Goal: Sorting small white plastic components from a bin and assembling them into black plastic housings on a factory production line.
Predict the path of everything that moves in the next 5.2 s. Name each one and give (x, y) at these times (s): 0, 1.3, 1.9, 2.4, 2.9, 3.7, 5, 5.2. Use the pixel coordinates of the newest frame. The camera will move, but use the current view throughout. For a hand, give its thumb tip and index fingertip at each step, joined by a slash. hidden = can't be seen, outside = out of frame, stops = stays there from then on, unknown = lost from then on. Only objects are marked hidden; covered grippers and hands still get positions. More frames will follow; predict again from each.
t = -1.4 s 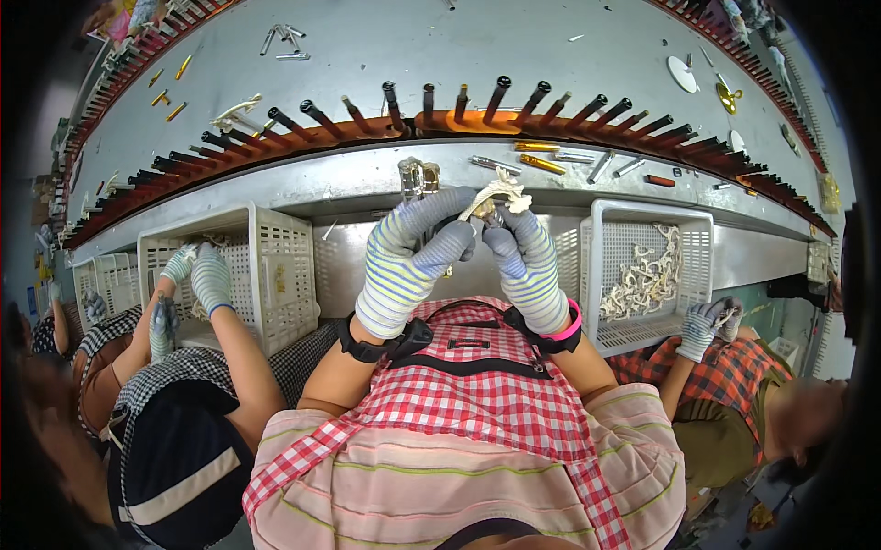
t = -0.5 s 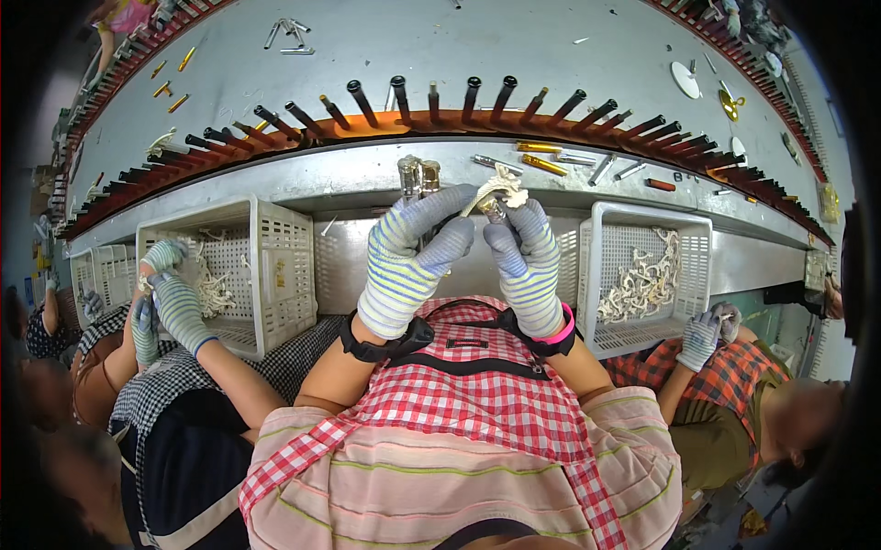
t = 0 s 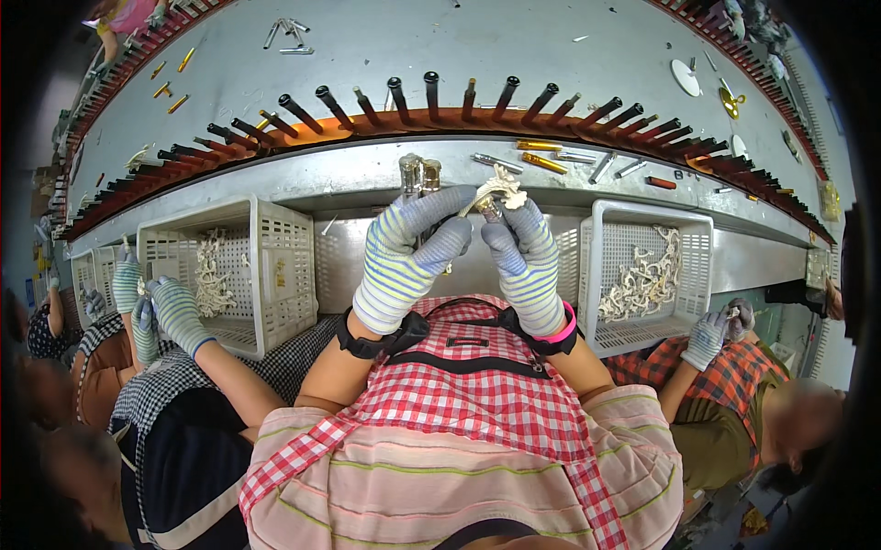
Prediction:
white ornate plastic handle: (496, 187) (616, 74) (487, 67) (487, 67) (487, 67) (487, 67) (487, 67) hidden
white ornate plastic handle: hidden hidden hidden hidden (444, 248) (481, 187) (574, 197) (568, 187)
metal clip holder: (490, 210) (610, 86) (487, 87) (487, 87) (487, 87) hidden hidden hidden
metal clip holder: (431, 173) (425, 177) (463, 207) (447, 237) (478, 210) (479, 210) (558, 215) (558, 204)
metal clip holder: (410, 172) (409, 176) (449, 208) (393, 213) (407, 217) (433, 216) (525, 235) (519, 243)
left hand: (463, 231)/(464, 197) (428, 224)/(441, 198) (444, 234)/(439, 181) (403, 227)/(406, 218) (428, 231)/(430, 222) (456, 229)/(452, 188) (544, 233)/(543, 203) (534, 234)/(530, 182)
right hand: (486, 233)/(493, 207) (596, 87)/(596, 80) (458, 223)/(445, 213) (455, 245)/(452, 235) (468, 226)/(469, 212) (477, 229)/(481, 217) (557, 230)/(542, 219) (559, 221)/(553, 210)

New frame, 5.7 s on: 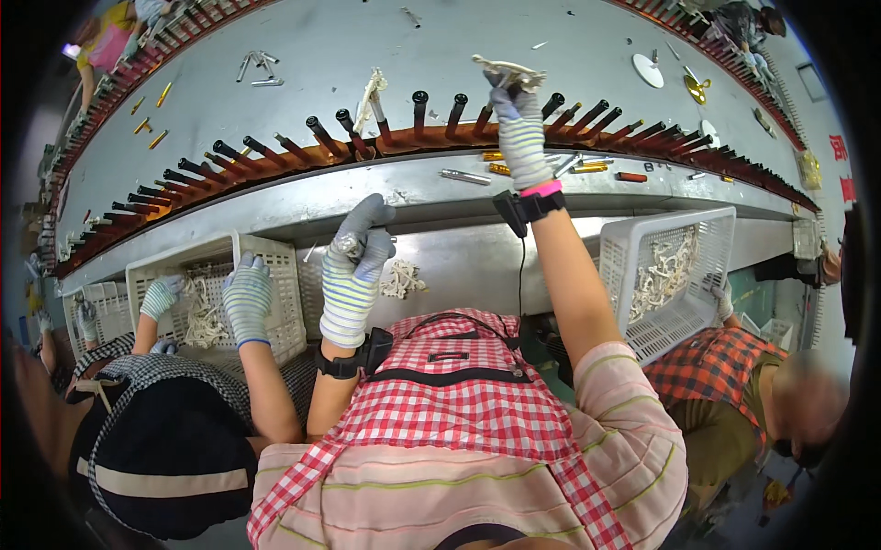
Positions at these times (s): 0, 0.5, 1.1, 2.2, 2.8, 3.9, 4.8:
white ornate plastic handle: (509, 69) (401, 79) (401, 79) (401, 79) (401, 79) hidden hidden
white ornate plastic handle: hidden hidden hidden hidden (322, 183) (260, 192) (233, 189)
metal clip holder: (507, 84) (406, 95) (406, 95) (406, 95) hidden hidden hidden
metal clip holder: (347, 245) (331, 216) (348, 247) (396, 227) (403, 190) (389, 226) (390, 227)
left hand: (378, 237)/(375, 202) (343, 224)/(349, 216) (354, 254)/(356, 253) (398, 245)/(400, 238) (364, 223)/(374, 216) (367, 235)/(372, 209) (368, 242)/(370, 207)
right hand: (497, 89)/(497, 76) (407, 245)/(408, 238) (411, 258)/(414, 253) (393, 236)/(395, 221) (406, 212)/(400, 206) (397, 235)/(397, 244) (398, 229)/(393, 242)

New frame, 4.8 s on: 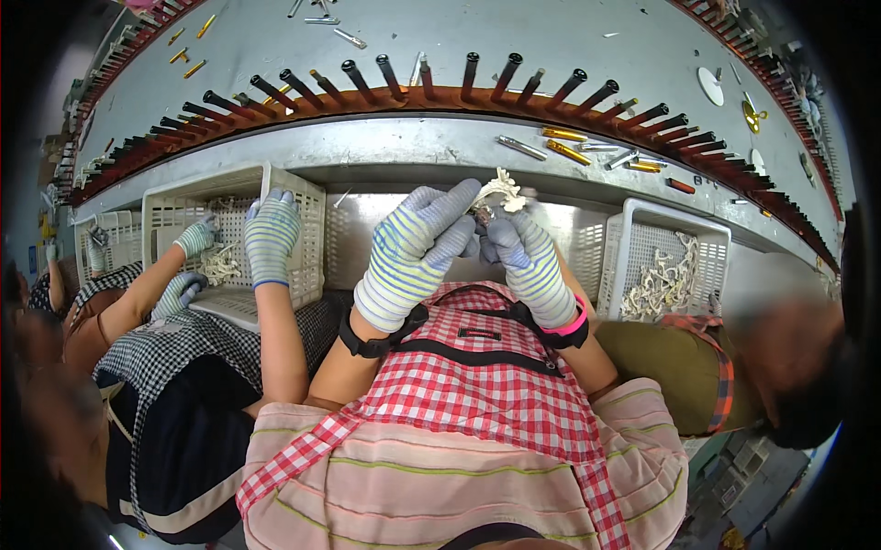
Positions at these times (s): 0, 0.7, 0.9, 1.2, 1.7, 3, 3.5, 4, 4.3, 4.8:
white ornate plastic handle: (498, 188) (572, 155) (573, 65) (470, 48) (311, 74) (311, 74) (311, 74) hidden hidden hidden
bunch of white plastic handles: (433, 247) (433, 247) (433, 247) (433, 247) (432, 234) (475, 234) (469, 230) (473, 226) (473, 221) (486, 225)
metal clip holder: (483, 213) (538, 146) (553, 63) (469, 51) (365, 67) hidden hidden hidden hidden hidden
left hand: (464, 230)/(472, 190) (395, 197)/(347, 137) (351, 181)/(355, 164) (408, 219)/(405, 212) (430, 236)/(419, 228) (456, 250)/(453, 235) (457, 245)/(454, 230) (471, 220)/(461, 220) (469, 213)/(477, 223) (495, 247)/(487, 244)
right hand: (497, 220)/(481, 230) (538, 148)/(524, 136) (537, 67)/(537, 49) (459, 52)/(457, 38) (464, 224)/(459, 216) (549, 284)/(545, 279) (550, 274)/(547, 270) (554, 268)/(553, 262) (556, 263)/(551, 260) (557, 255)/(553, 252)

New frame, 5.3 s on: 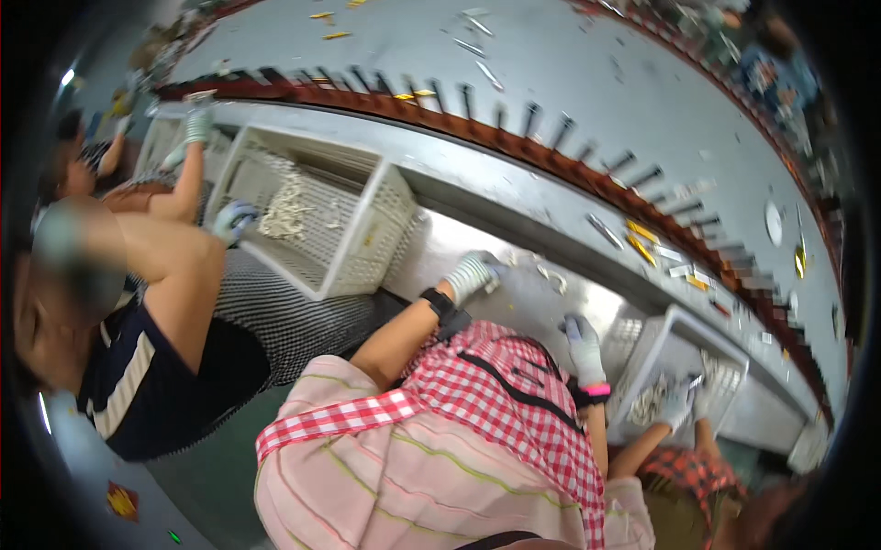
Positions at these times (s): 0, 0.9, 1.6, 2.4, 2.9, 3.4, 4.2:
bunch of white plastic handles: (501, 268) (516, 258) (532, 282) (529, 298) (558, 305) (578, 306) hidden
left hand: (503, 273)/(500, 274) (511, 257)/(506, 249) (526, 291)/(522, 276) (517, 312)/(518, 308) (538, 305)/(553, 287) (551, 313)/(573, 277) (508, 288)/(513, 269)
right hand: (568, 321)/(566, 317) (559, 354)/(560, 353) (562, 343)/(562, 343) (526, 311)/(547, 285) (557, 311)/(568, 296) (585, 310)/(592, 300) (672, 342)/(688, 351)

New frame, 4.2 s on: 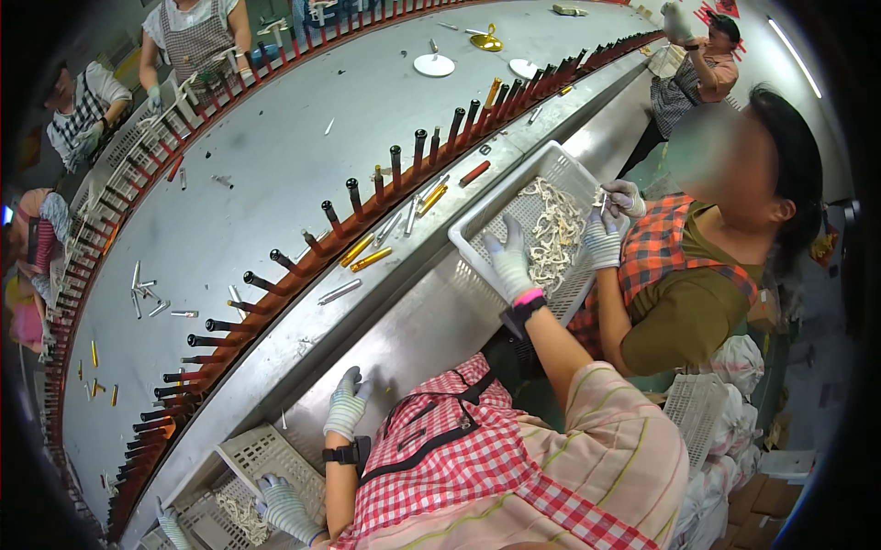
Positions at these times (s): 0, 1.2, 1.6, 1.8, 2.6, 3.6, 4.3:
left hand: (367, 384)/(354, 369) (356, 403)/(351, 405) (357, 404)/(347, 405) (357, 403)/(349, 404) (359, 403)/(351, 404) (361, 406)/(359, 405) (363, 405)/(363, 402)
right hand: (489, 235)/(508, 216) (349, 272)/(333, 260) (355, 288)/(346, 284) (352, 284)/(341, 278) (374, 251)/(367, 231) (452, 334)/(454, 304) (466, 347)/(462, 301)

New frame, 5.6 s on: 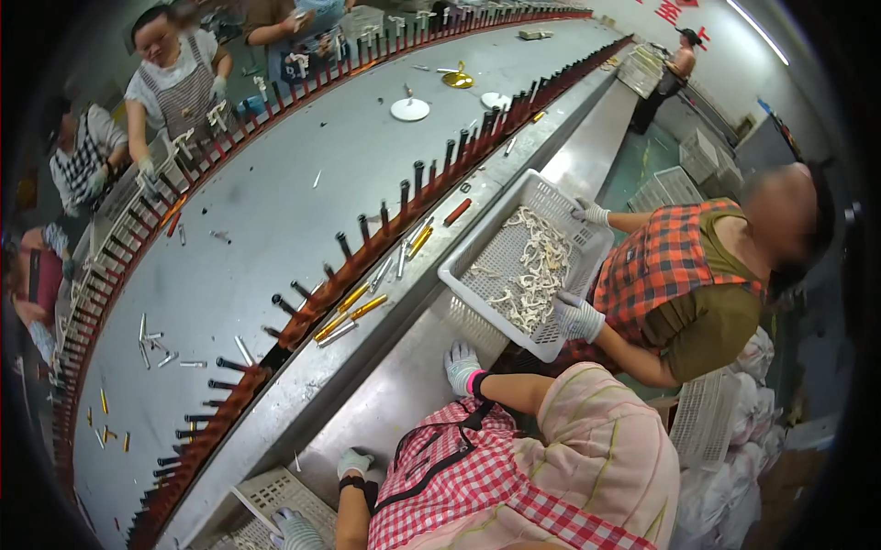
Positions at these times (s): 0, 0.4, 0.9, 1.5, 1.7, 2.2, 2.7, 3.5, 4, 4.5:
left hand: (372, 455)/(358, 454) (367, 395)/(361, 382) (347, 381)/(337, 367) (433, 396)/(410, 375) (431, 410)/(422, 386) (435, 437)/(428, 418) (400, 408)/(393, 400) (358, 416)/(351, 400) (351, 460)/(377, 434) (301, 422)/(320, 426)
right hand: (455, 370)/(451, 350) (371, 368)/(355, 390) (380, 293)/(369, 307) (374, 242)/(352, 254) (345, 264)/(329, 279) (323, 336)/(319, 357) (356, 374)/(352, 369) (387, 451)/(362, 437) (405, 356)/(363, 382) (383, 435)/(361, 402)

